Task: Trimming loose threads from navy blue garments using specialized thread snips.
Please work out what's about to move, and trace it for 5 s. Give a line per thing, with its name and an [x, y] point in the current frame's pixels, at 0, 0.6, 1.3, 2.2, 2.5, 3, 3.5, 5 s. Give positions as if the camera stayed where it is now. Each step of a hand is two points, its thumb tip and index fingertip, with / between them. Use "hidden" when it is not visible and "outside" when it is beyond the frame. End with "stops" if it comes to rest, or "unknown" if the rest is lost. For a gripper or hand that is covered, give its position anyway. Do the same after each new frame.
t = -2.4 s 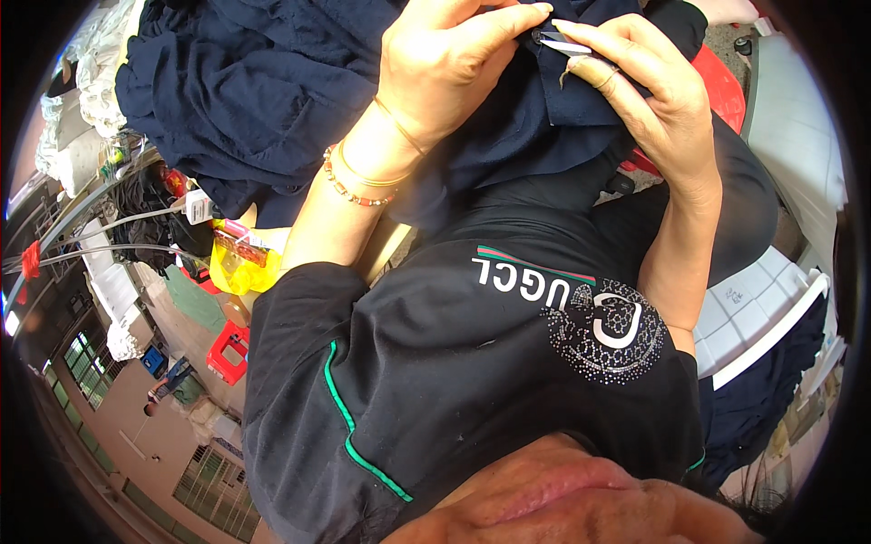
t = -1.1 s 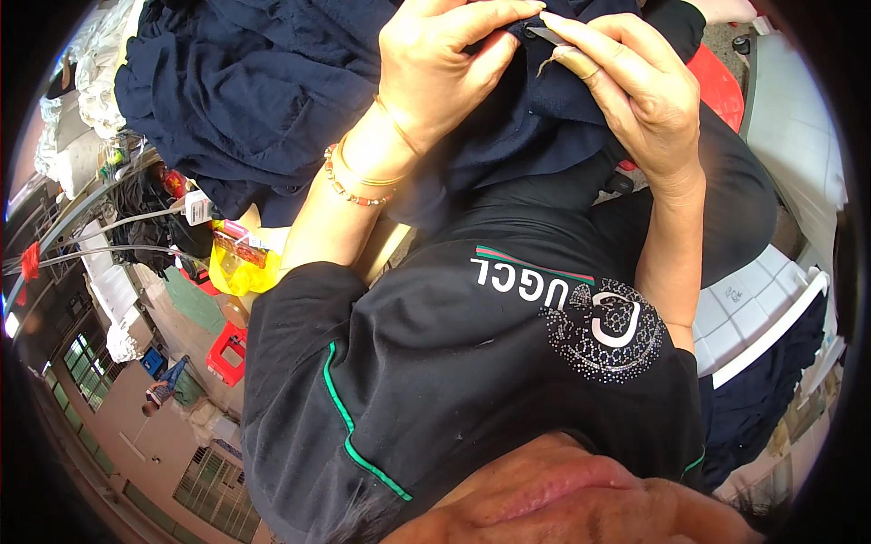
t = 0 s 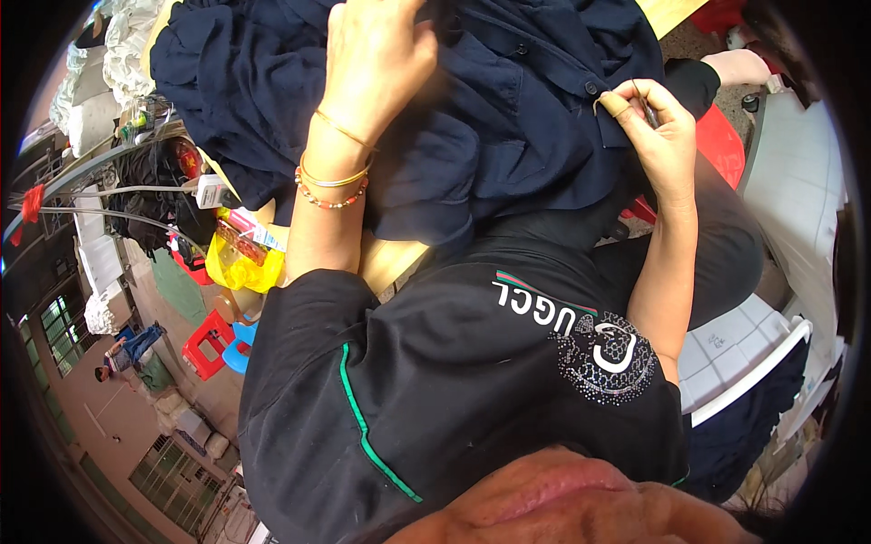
metal thread snips: [645, 106] [616, 78] [531, 56] [531, 47] [587, 94] [732, 64] hidden [680, 65]
navy buttoned garment: [497, 109] [524, 123] [509, 130] [497, 129] [465, 113] [543, 91] [671, 13] [579, 84]
left hand: [421, 15]/outside [507, 52]/[498, 48] [522, 52]/[513, 45] [509, 49]/[496, 44] [396, 21]/outside outside unknown
right hand: [600, 102]/[610, 100] [591, 80]/[605, 41] [544, 71]/[553, 38] [555, 56]/[556, 38] [555, 102]/[586, 90] [694, 57]/[682, 27] unknown

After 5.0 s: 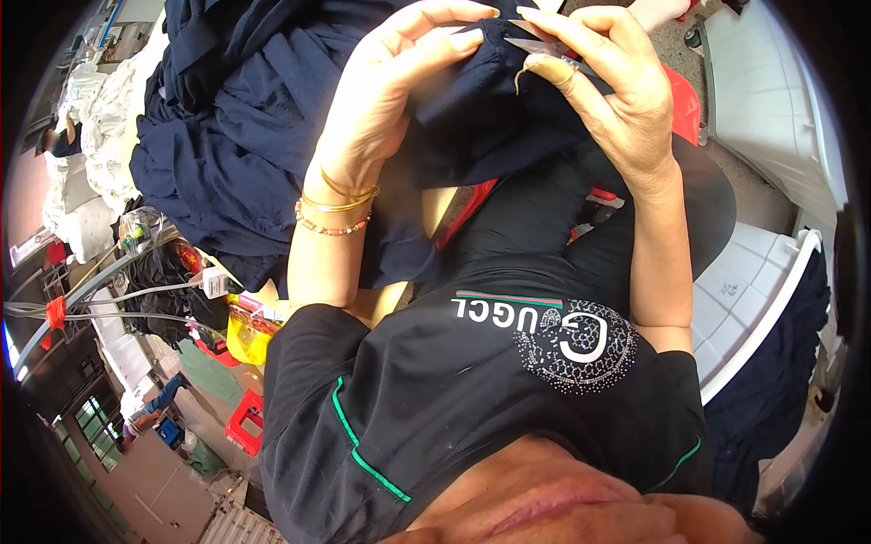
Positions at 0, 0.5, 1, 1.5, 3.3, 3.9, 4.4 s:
metal thread snips: [547, 46] [537, 49] [561, 49] [631, 49] [642, 43] [634, 43] [656, 30]
navy buttoned garment: [470, 109] [470, 118] [470, 119] [475, 109] [367, 85] [351, 76] [395, 41]
left hand: [451, 32]/[474, 14] [469, 39]/[480, 15] [477, 40]/[490, 19] [448, 41]/[471, 37] unknown
right hand: [529, 67]/[534, 11] [527, 70]/[525, 18] [526, 59]/[529, 10] [578, 42]/[590, 19] [614, 39]/[624, 11] [605, 40]/[613, 8] [646, 44]/[655, 12]

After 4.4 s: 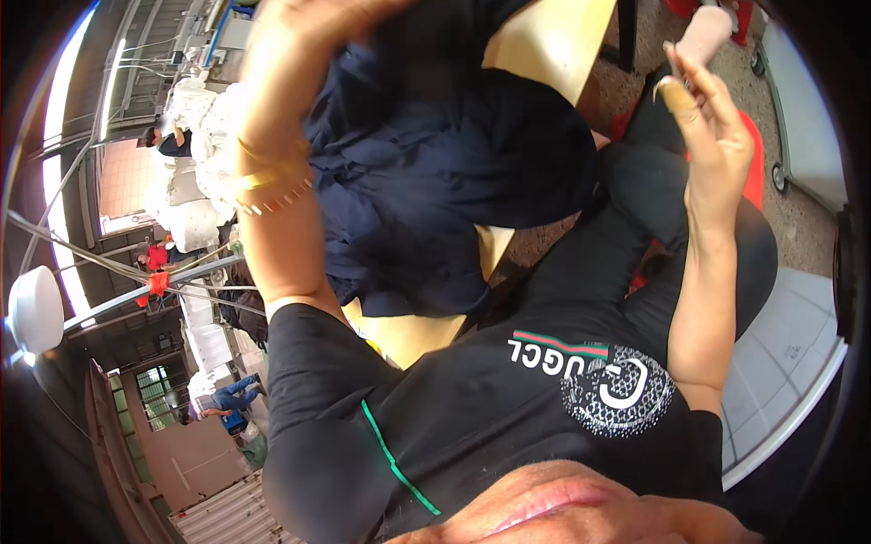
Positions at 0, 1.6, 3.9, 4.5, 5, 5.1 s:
metal thread snips: [679, 72] hidden hidden [699, 90] [703, 102] [703, 104]
navy buttoned garment: [442, 122] [463, 146] [598, 123] [609, 139] [641, 134] [652, 133]
left hand: outside outside [520, 132]/[516, 107] [566, 155]/[564, 112] [597, 138]/[618, 97] [610, 154]/[641, 138]
right hand: [672, 90]/[676, 52] [646, 89]/[645, 63] [705, 111]/[694, 93] [693, 103]/[682, 87] [676, 89]/[666, 97] [680, 88]/[673, 95]

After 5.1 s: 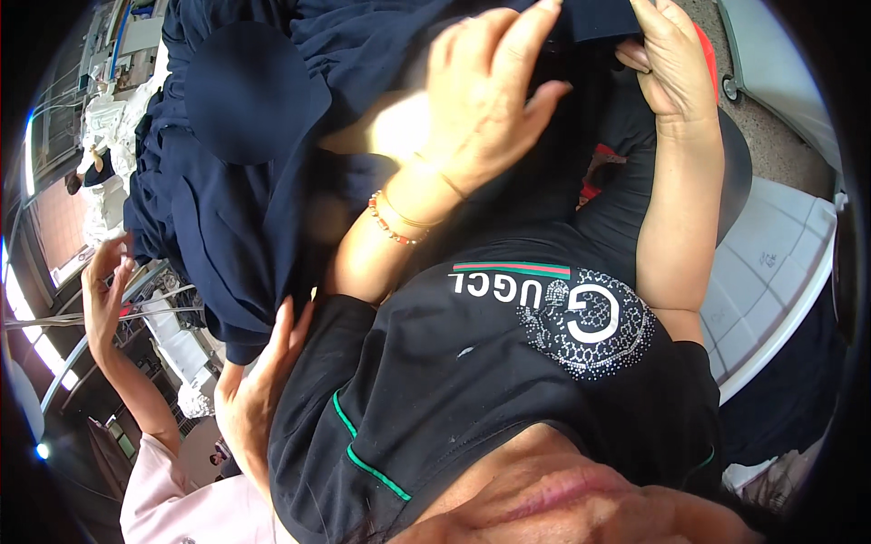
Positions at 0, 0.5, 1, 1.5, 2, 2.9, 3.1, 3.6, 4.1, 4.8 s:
metal thread snips: outside [646, 2] [536, 28] [523, 27] [616, 12] outside [532, 14] [523, 13] [501, 6] [474, 43]
navy buttoned garment: [578, 20] [545, 36] [501, 47] [485, 59] [508, 24] [501, 19] [472, 28] [477, 33] [479, 31] [444, 13]
left hand: [529, 49]/[564, 17] [470, 36]/outside [462, 41]/[465, 20] [479, 41]/[504, 36] [467, 27]/[451, 3] [451, 14]/[469, 8] [450, 11]/[470, 2] [459, 15]/[476, 8] [445, 4]/[469, 2] outside
right hand: outside outside [503, 40]/outside [519, 44]/[499, 4] [577, 10]/outside outside [510, 35]/outside [518, 30]/outside [469, 18]/outside [460, 60]/[444, 24]

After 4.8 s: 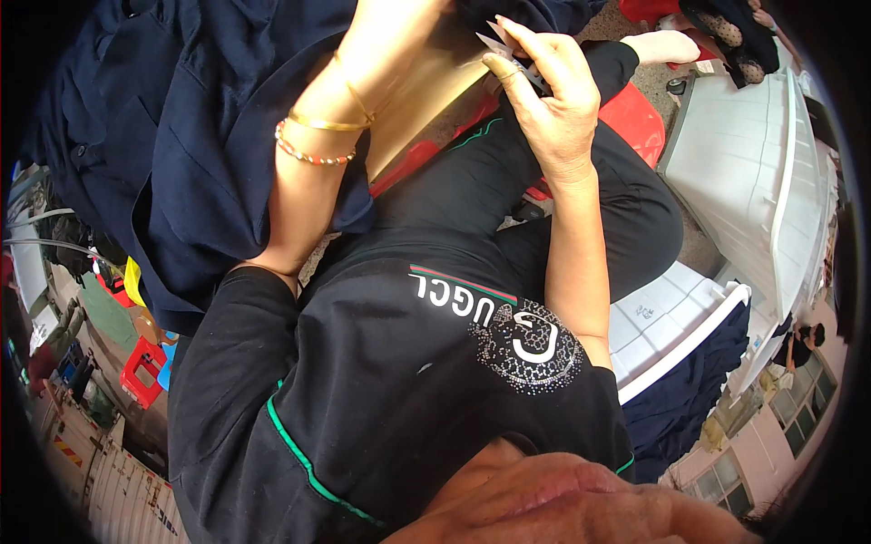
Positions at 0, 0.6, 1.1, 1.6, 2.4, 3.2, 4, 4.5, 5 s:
metal thread snips: [512, 57] [519, 32] [494, 31] [534, 17] [453, 48] [456, 12] [616, 23] [586, 27] [589, 37]
navy buttoned garment: [504, 16] outside outside outside outside outside outside outside hidden
right hand: [486, 63]/[500, 26] [486, 38]/outside [445, 30]/outside [510, 16]/outside [443, 48]/[435, 24] [438, 26]/outside [597, 16]/[617, 2] [562, 9]/outside [566, 22]/[592, 8]

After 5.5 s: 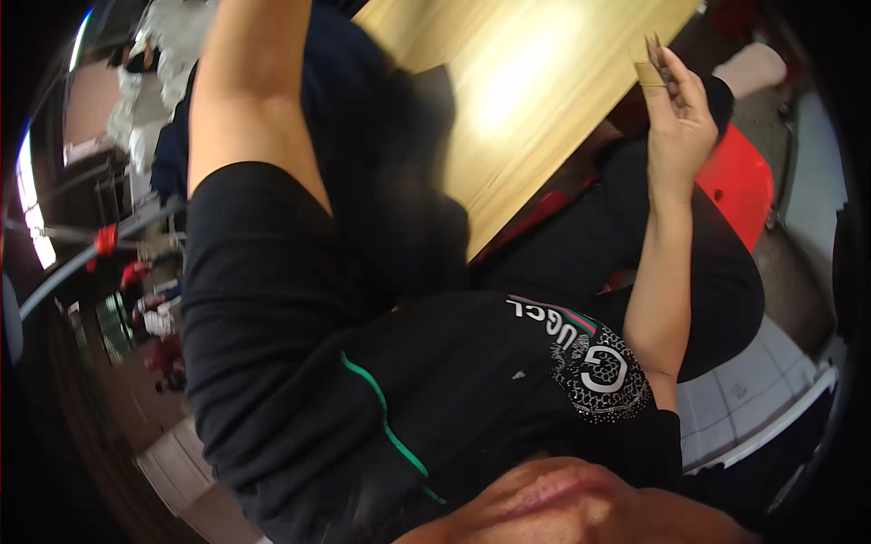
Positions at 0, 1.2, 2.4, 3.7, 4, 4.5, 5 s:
metal thread snips: [657, 60] hidden hidden [594, 138] [600, 141] [701, 133] [582, 139]
navy buttoned garment: [361, 150] [432, 174] [478, 185] [482, 197] [486, 198] [500, 196] [491, 206]
left hand: outside [350, 146]/[350, 130] [460, 211]/[478, 192] [525, 95]/[538, 85] [531, 99]/[542, 91] [505, 119]/[513, 114] [497, 117]/[521, 115]
right hand: [616, 60]/[630, 36] [555, 206]/[554, 186] [731, 363]/[739, 308] [581, 156]/[580, 107] [585, 156]/[586, 116] [670, 117]/[674, 98] [568, 158]/[571, 105]

